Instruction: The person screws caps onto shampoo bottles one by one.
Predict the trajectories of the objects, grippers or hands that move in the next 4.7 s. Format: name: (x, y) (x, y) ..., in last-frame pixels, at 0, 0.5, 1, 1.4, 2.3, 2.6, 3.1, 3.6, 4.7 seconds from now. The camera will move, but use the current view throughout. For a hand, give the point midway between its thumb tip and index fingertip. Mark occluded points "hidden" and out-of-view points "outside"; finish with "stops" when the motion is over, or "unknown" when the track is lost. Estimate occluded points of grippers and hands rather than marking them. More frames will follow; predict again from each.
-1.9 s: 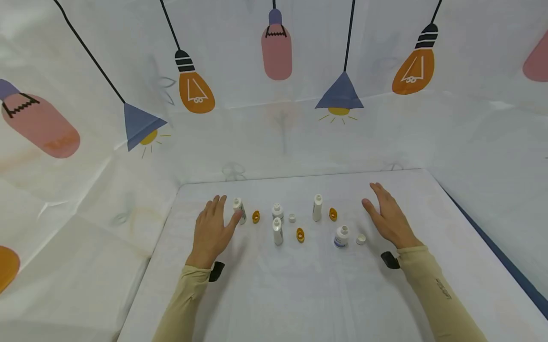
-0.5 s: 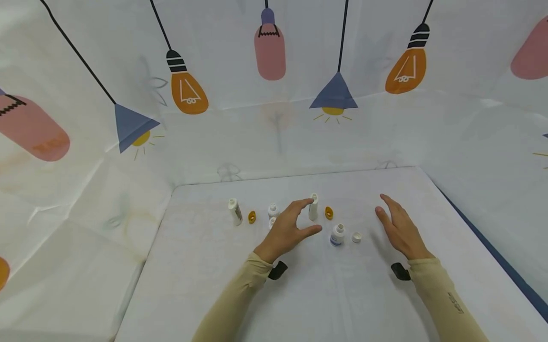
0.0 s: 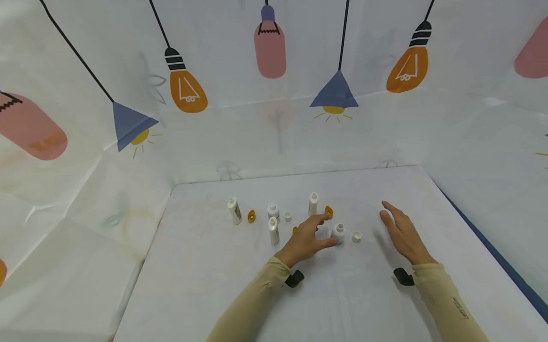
short white bottle with blue label: (338, 234) (338, 234) (337, 232) (337, 231) (336, 229) (336, 225) (333, 220) (334, 223) (335, 225)
white screw cap: (356, 237) (356, 237) (356, 237) (356, 236) (359, 230) (360, 224) (359, 216) (357, 217) (352, 221)
left hand: (337, 231) (346, 232) (346, 234) (345, 234) (344, 232) (345, 227) (342, 219) (343, 223) (344, 226)
right hand: (388, 209) (375, 217) (362, 233) (359, 237) (361, 234) (362, 228) (364, 219) (362, 221) (357, 224)

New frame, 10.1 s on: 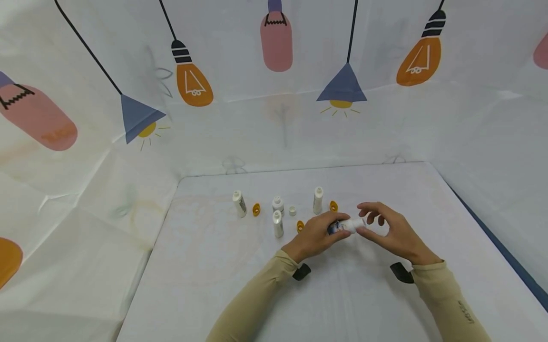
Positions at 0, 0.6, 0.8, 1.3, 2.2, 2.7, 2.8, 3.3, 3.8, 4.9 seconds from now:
short white bottle with blue label: (342, 226) (343, 227) (342, 227) (342, 227) (342, 226) (342, 227) (341, 228) (340, 227) (340, 227) (306, 225)
white screw cap: (359, 223) (360, 225) (360, 225) (359, 223) (359, 223) (359, 224) (359, 225) (357, 224) (357, 222) (316, 216)
left hand: (353, 228) (353, 230) (353, 230) (352, 229) (352, 229) (351, 229) (352, 229) (351, 229) (351, 228) (313, 226)

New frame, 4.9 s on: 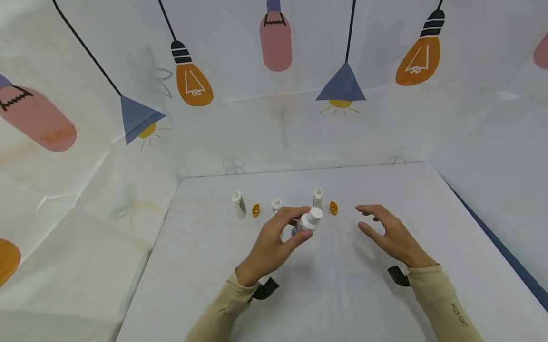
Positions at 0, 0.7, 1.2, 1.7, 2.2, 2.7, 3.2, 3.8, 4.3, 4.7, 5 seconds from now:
short white bottle with blue label: (305, 224) (229, 203) (220, 213) (222, 216) stops
white screw cap: (315, 215) (227, 191) (214, 204) (218, 209) stops
left hand: (312, 225) (227, 200) (215, 211) (217, 215) (208, 207) (234, 203) (270, 216) (281, 220) stops
right hand: (362, 221) (367, 219) (367, 219) (367, 220) (365, 221) (357, 220) (350, 220) (339, 220) (326, 224) (311, 228) (306, 229)

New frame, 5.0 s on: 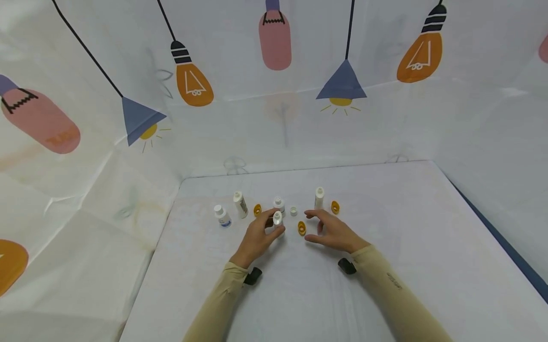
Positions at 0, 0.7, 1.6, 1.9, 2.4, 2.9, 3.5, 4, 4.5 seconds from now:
slim white shampoo bottle: (278, 223) (278, 224) (278, 221) (278, 221) (275, 219) (273, 218) (285, 223) (290, 225) (291, 229)
left hand: (283, 221) (283, 221) (283, 221) (281, 221) (278, 218) (277, 216) (291, 223) (295, 227) (296, 231)

